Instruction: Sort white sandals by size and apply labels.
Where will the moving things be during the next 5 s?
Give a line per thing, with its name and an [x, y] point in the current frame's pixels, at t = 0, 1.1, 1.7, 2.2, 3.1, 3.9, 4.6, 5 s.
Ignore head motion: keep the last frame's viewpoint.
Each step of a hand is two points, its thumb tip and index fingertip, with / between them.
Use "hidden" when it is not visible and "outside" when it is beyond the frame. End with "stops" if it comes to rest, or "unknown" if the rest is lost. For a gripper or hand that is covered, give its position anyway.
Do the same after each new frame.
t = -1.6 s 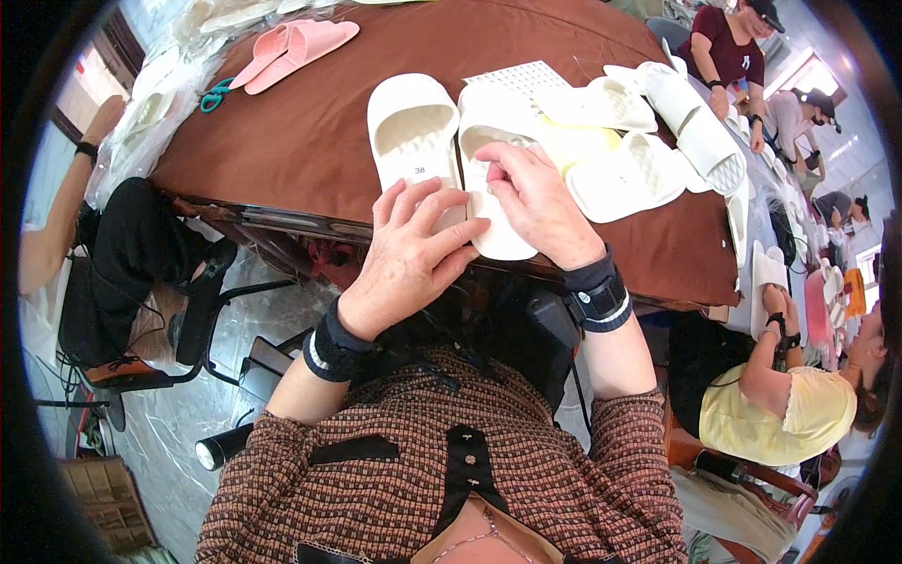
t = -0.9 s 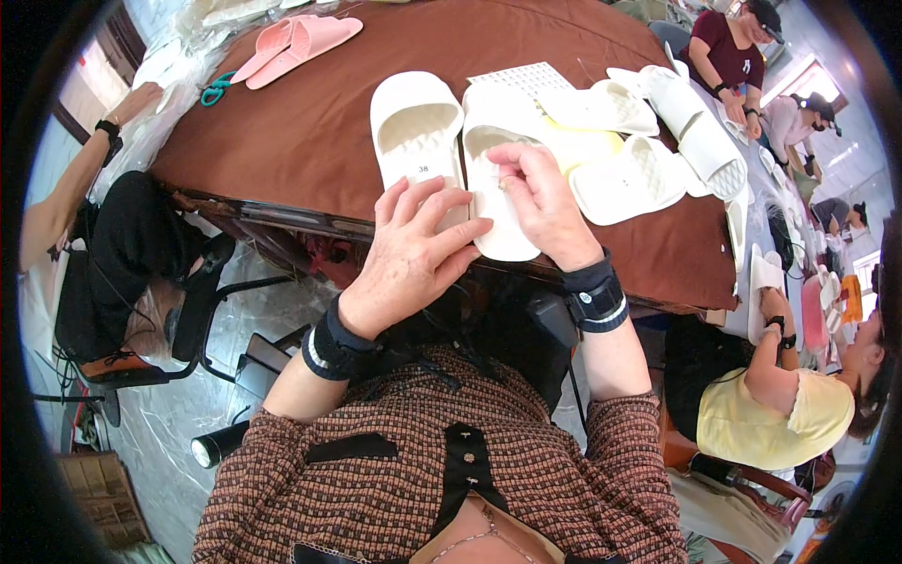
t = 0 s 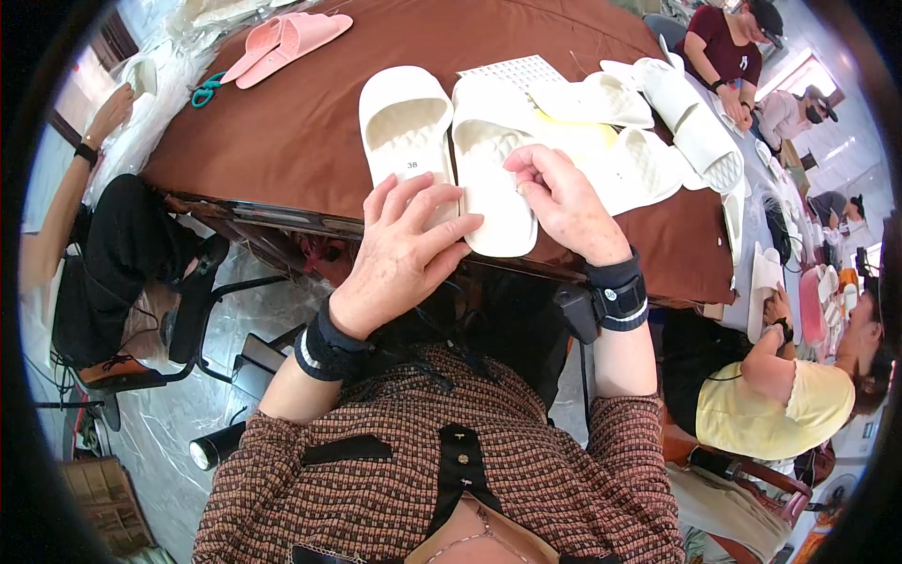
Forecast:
white sandal, size 38: [409, 141] [409, 141] [409, 141] [409, 141] [409, 141] [403, 162] [387, 110] [410, 109]
white sandal, size 40: [493, 162] [493, 162] [493, 162] [493, 162] [497, 166] [510, 189] [500, 202] [510, 181]
right hand: [524, 184]/[513, 166] [526, 173]/[515, 150] [521, 175]/[514, 154] [520, 177]/[513, 158] [495, 124]/[493, 99] [538, 141]/[545, 103] [584, 209]/[589, 157] [586, 215]/[602, 163]

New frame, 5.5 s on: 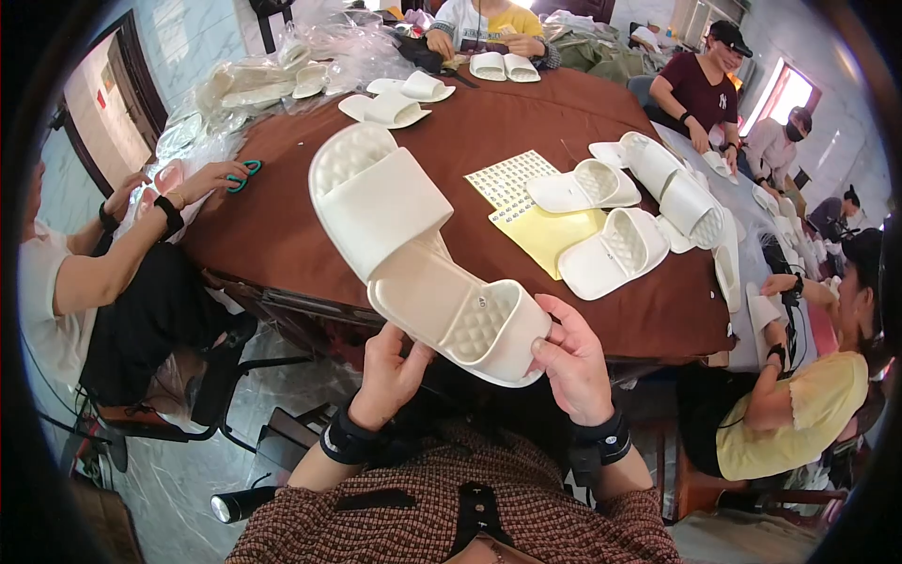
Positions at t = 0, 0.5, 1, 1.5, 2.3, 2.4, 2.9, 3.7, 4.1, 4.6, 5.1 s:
white sandal, size 38: [381, 219] [398, 217] [413, 237] [442, 230] [658, 201] [663, 205] [671, 179] stops
white sandal, size 40: [462, 317] [473, 302] [480, 301] [507, 296] [682, 259] [685, 254] [700, 203] [712, 202] stops
left hand: [430, 333]/[428, 323] [431, 330]/[431, 319] [472, 353]/[467, 338] [492, 351]/[490, 332] [388, 262]/[384, 262] [374, 242]/[370, 244] [379, 230]/[376, 234] [389, 234]/[386, 233] [396, 237]/[392, 238] [417, 257]/[414, 247] [444, 139]/[438, 127]
right hand: [536, 344]/[535, 299] [550, 329]/[550, 292] [530, 320]/[534, 279] [555, 308]/[555, 270] [710, 283]/[711, 254] [720, 274]/[716, 250] [718, 211]/[709, 201] [682, 239]/[681, 224] [682, 225]/[678, 218] [688, 211]/[682, 197] [615, 176]/[599, 147]

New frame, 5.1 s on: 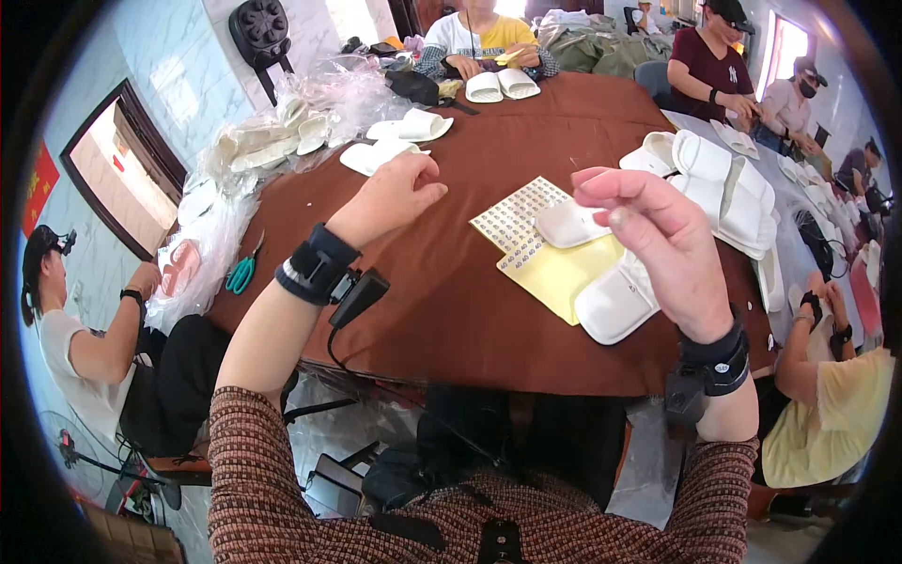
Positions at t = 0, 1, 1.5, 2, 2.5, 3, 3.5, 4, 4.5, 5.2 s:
white sandal, size 43: [379, 157] [384, 165] [392, 246] [407, 278] [444, 278] [457, 280] [467, 295] [497, 311] [501, 314] [490, 314]
white sandal, size 38: [411, 128] [411, 128] [420, 174] [423, 203] [430, 219] [434, 218] [439, 233] [438, 289] [427, 306] [424, 305]
left hand: [438, 188]/[432, 175] [394, 173]/[371, 152] [392, 264]/[382, 207] [395, 251]/[395, 205] [431, 233]/[431, 200] [445, 253]/[457, 232] [446, 257]/[455, 253] [445, 321]/[455, 291] [401, 350]/[402, 326] [446, 383]/[445, 364]
right hand: [613, 215]/[590, 184] [548, 256]/[530, 253] [558, 252]/[540, 249] [552, 255]/[535, 254] [552, 254]/[535, 254] [551, 253]/[536, 252] [538, 280]/[521, 269] [543, 264]/[526, 247] [517, 276]/[512, 248] [552, 325]/[536, 320]

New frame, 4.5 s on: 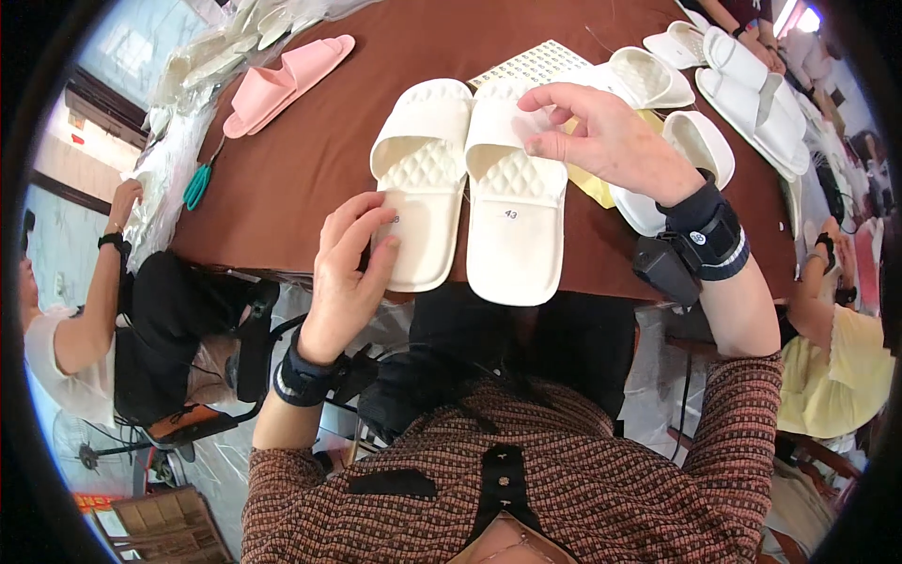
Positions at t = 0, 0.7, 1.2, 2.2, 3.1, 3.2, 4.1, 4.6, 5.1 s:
left hand: [389, 243]/[387, 213] [448, 281]/[447, 257] [492, 274]/[488, 236] [501, 279]/[497, 214] stops
right hand: [536, 145]/[527, 112] [581, 209]/[561, 200] [545, 193]/[516, 159] [530, 209]/[510, 185] [533, 208]/[518, 183] [534, 209]/[519, 182] [530, 197]/[513, 177] [535, 198]/[512, 173] [532, 200]/[508, 171]

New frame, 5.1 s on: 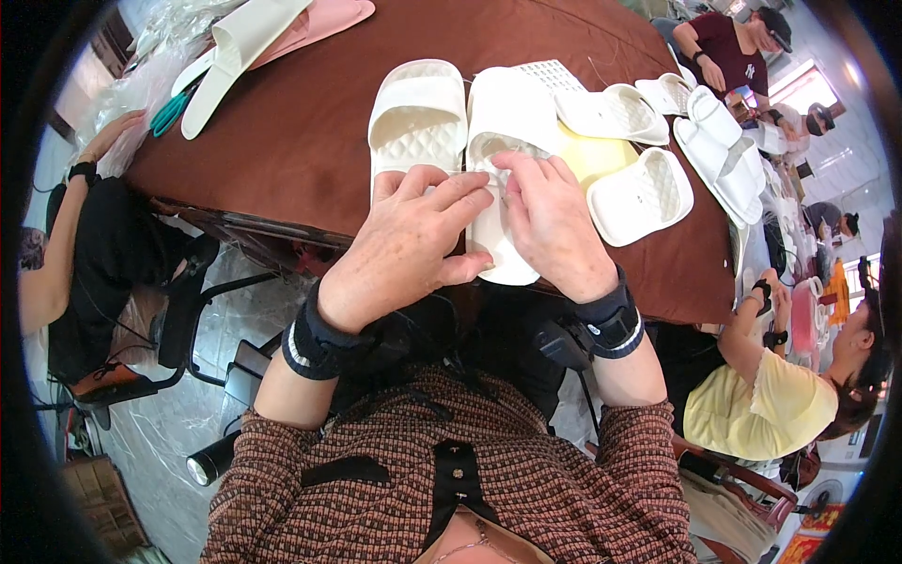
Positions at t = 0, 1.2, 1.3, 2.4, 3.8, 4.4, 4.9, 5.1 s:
right hand: [516, 193]/[502, 162] [518, 203]/[503, 166] [518, 203]/[504, 166] [513, 196]/[505, 169] [535, 217]/[526, 206] [539, 212]/[532, 195] [546, 261]/[535, 242] [546, 266]/[535, 244]

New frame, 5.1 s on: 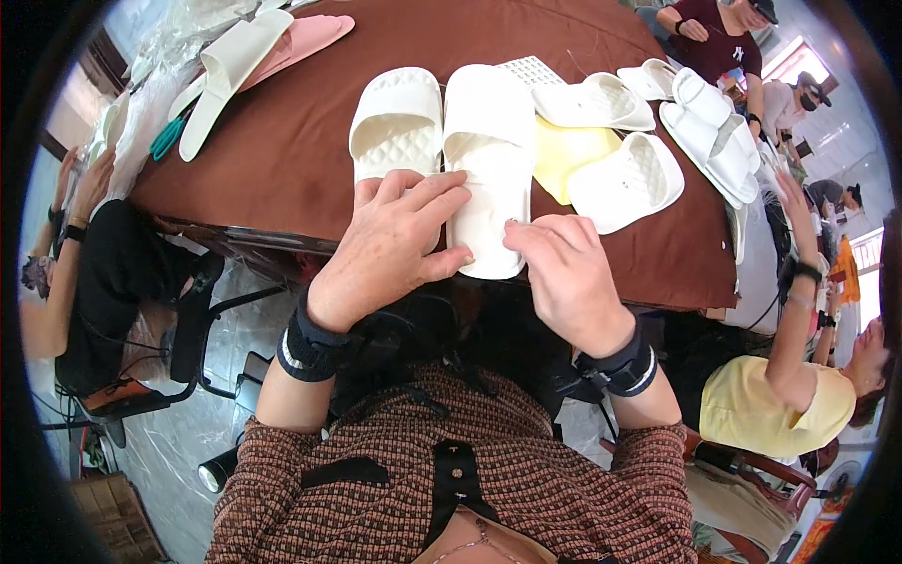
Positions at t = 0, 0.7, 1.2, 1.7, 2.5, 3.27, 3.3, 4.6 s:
white sandal, size 43: [488, 169] [488, 169] [488, 169] [481, 167] [516, 116] [720, 121] [725, 123] [750, 196]
white sandal, size 38: [396, 157] [396, 157] [396, 157] [396, 157] [418, 145] [696, 136] [703, 137] [722, 156]
white slide sandal: [189, 94] [189, 94] [189, 94] [189, 94] [189, 94] [189, 94] [189, 94] outside
right hand: [531, 258]/[517, 237] [543, 251]/[526, 231] [540, 248]/[525, 229] [532, 180]/[510, 158] [465, 155]/[467, 115] [739, 143]/[742, 126] [731, 149]/[734, 134] [627, 185]/[622, 162]

